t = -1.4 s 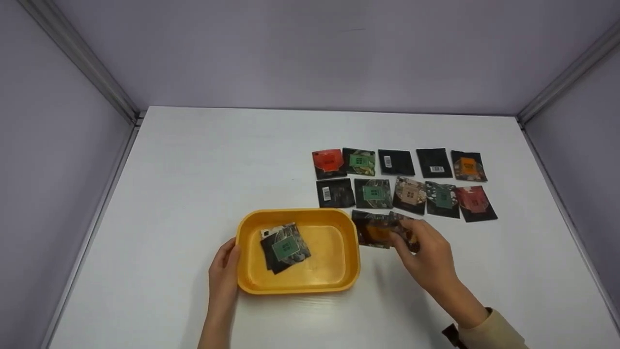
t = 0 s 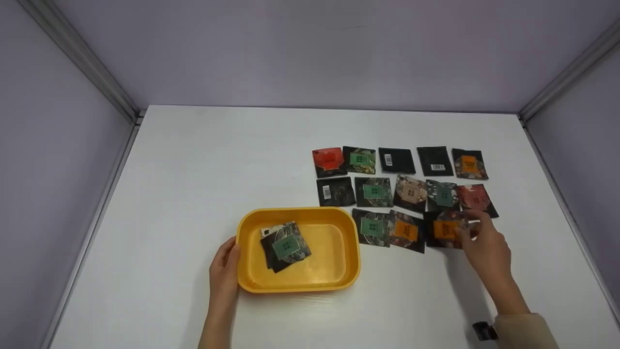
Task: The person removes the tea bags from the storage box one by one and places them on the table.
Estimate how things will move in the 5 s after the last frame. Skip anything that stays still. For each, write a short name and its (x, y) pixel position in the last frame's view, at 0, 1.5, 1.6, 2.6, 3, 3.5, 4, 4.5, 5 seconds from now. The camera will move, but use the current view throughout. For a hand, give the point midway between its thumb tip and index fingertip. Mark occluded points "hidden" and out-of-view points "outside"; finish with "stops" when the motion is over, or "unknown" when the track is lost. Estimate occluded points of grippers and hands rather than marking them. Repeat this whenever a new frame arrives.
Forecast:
right hand: (462, 218) (451, 223) (446, 222) (354, 227) (318, 231) (285, 231) (273, 238) stops

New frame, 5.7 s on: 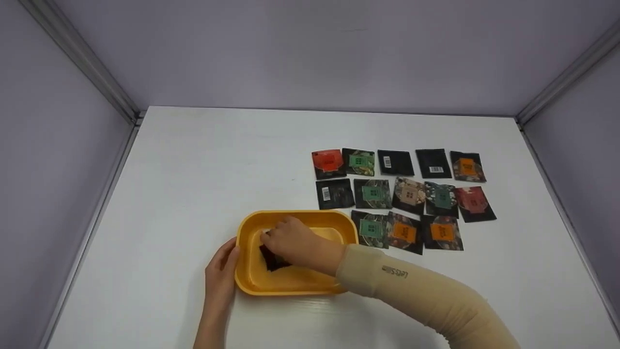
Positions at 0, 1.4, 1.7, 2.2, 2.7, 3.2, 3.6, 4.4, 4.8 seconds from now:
dark tea bag with green label: (277, 254) (392, 232) (429, 230) (469, 225) (484, 236) (483, 242) stops
right hand: (275, 242) (400, 228) (437, 224) (472, 218) (491, 224) (491, 229) (494, 231) (457, 226) (410, 227)

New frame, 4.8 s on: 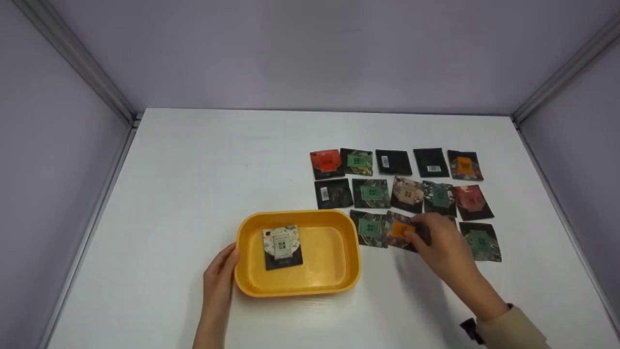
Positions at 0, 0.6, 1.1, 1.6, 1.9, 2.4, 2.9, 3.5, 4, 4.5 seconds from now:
black and cream tea bag: (283, 247) (283, 247) (283, 247) (283, 247) (282, 253) (282, 253) (283, 252) (297, 242) (356, 237) (384, 244)
right hand: (408, 226) (347, 226) (293, 246) (273, 248) (266, 246) (264, 243) (265, 242) (301, 232) (364, 231) (395, 235)

